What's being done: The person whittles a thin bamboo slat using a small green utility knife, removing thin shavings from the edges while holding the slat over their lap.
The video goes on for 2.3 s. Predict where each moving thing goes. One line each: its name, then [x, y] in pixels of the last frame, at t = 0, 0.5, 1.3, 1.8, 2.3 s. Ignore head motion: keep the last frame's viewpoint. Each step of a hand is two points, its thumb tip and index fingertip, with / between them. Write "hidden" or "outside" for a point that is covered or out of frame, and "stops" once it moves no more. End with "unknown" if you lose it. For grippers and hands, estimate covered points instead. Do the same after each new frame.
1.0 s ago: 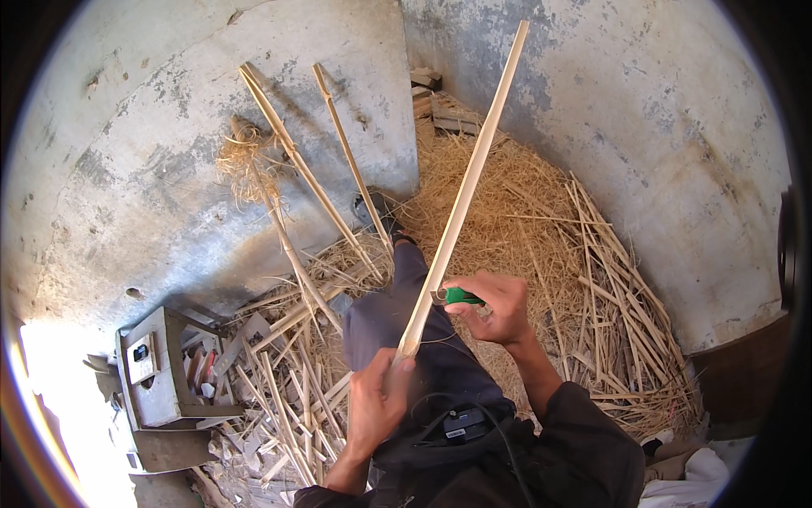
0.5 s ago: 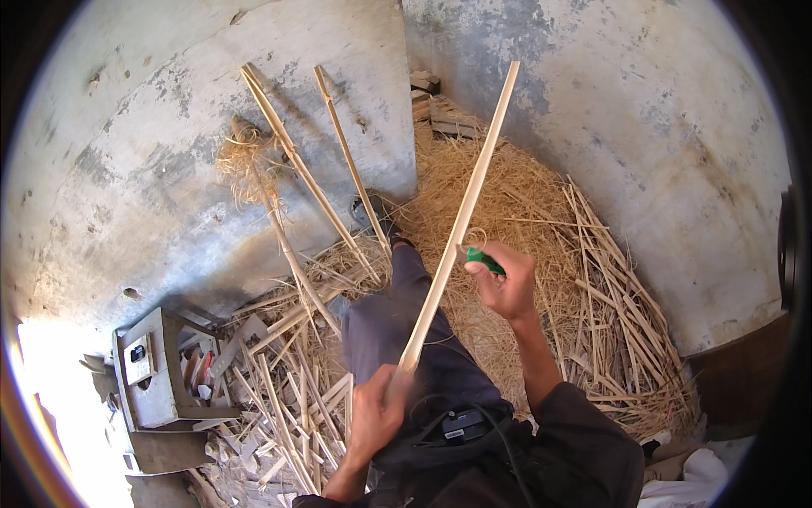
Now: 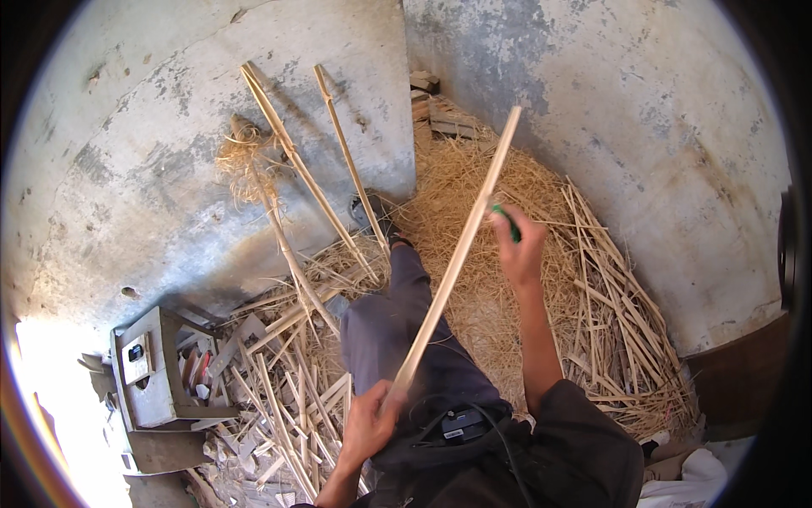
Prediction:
long thin bamboo slat: [462, 250] [448, 223] [443, 220] [447, 206] [456, 172]
green utility knife: [505, 220] [501, 225] [482, 252] [467, 278] [432, 321]
left hand: [401, 394]/[403, 397] [393, 382]/[395, 389] [395, 376]/[397, 378] [398, 368]/[402, 371] [402, 345]/[400, 348]
right hand: [493, 214]/[489, 213] [489, 226]/[485, 222] [474, 261]/[475, 224] [452, 286]/[456, 271] [417, 339]/[427, 314]

